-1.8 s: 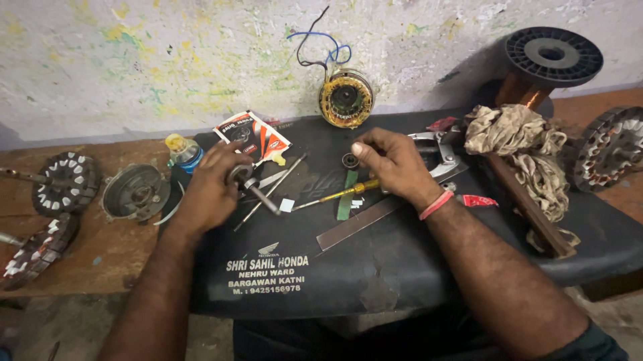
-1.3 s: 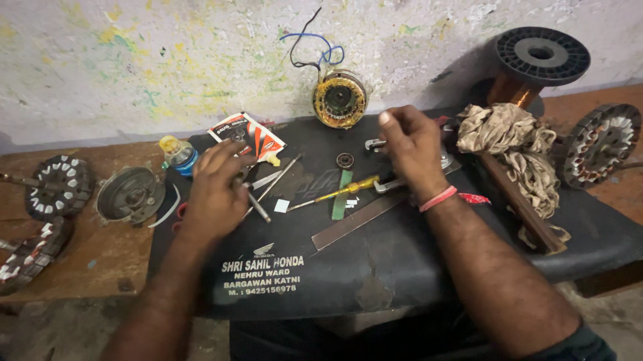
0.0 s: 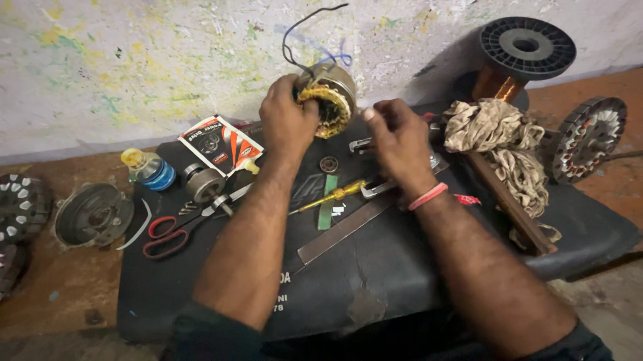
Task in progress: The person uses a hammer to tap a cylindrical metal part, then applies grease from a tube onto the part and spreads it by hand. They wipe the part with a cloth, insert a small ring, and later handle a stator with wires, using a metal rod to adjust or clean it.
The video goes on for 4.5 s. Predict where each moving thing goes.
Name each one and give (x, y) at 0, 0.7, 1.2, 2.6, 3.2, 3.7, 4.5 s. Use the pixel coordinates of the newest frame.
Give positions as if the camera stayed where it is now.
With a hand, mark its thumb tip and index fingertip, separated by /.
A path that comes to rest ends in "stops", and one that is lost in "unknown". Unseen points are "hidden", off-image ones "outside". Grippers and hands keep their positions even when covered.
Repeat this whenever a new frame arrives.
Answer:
stator in metal housing with wires: (327, 100) (349, 127) (309, 156) (300, 176) (305, 172) (306, 172) (305, 159)
left hand: (308, 98)/(296, 79) (314, 138)/(305, 80) (295, 147)/(300, 121) (323, 164)/(313, 137) (327, 161)/(313, 134) (327, 164)/(314, 134) (284, 124)/(293, 121)
right hand: (368, 112)/(374, 110) (377, 142)/(350, 97) (311, 188)/(327, 114) (266, 140)/(261, 132) (284, 157)/(279, 158) (286, 153)/(283, 152) (444, 17)/(451, 6)

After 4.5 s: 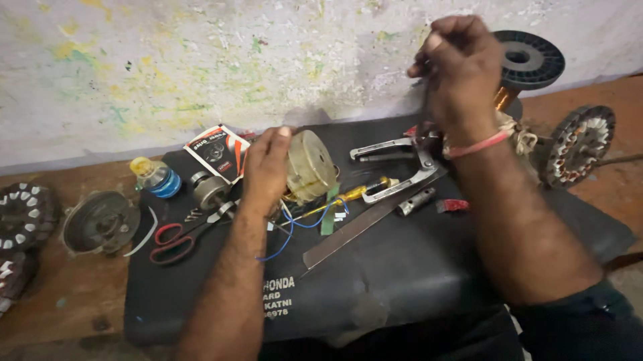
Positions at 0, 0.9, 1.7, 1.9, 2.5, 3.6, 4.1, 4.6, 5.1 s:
long dark metal rod: (426, 100) (387, 127) (383, 121) (383, 121) (390, 107) (379, 115) (380, 115) (377, 117) (373, 117)
left hand: (287, 133)/(295, 131) (310, 132)/(317, 120) (322, 140)/(327, 126) (322, 142)/(335, 130) (340, 144)/(339, 134) (337, 148)/(334, 139) (323, 140)/(333, 134) (320, 141)/(328, 134) (325, 145)/(329, 136)
right hand: (434, 37)/(440, 27) (387, 102)/(370, 90) (365, 119)/(357, 130) (361, 118)/(355, 128) (352, 118)/(357, 124) (355, 115)/(358, 134) (359, 114)/(360, 129) (352, 122)/(352, 130) (346, 122)/(349, 134)

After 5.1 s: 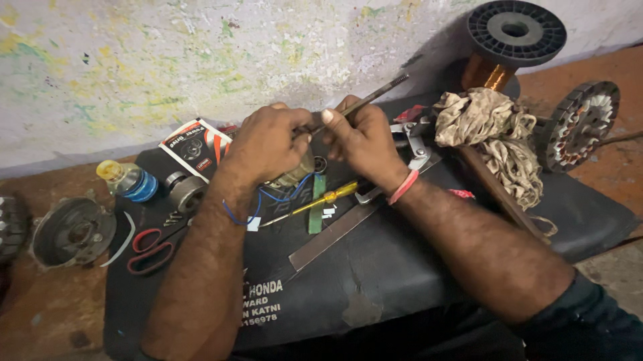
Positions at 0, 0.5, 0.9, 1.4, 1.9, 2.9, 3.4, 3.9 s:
long dark metal rod: (358, 104) (363, 96) (363, 96) (366, 98) (365, 94) (376, 75) (353, 92) (359, 92)
left hand: (305, 139)/(310, 128) (300, 134)/(305, 128) (315, 141)/(313, 127) (316, 138)/(313, 127) (313, 139)/(312, 129) (290, 134)/(307, 105) (292, 134)/(305, 110) (295, 136)/(304, 118)
right hand: (326, 112)/(332, 125) (323, 113)/(329, 121) (322, 115)/(330, 124) (324, 118)/(328, 132) (333, 120)/(328, 120) (366, 92)/(389, 62) (330, 108)/(336, 98) (324, 116)/(331, 111)

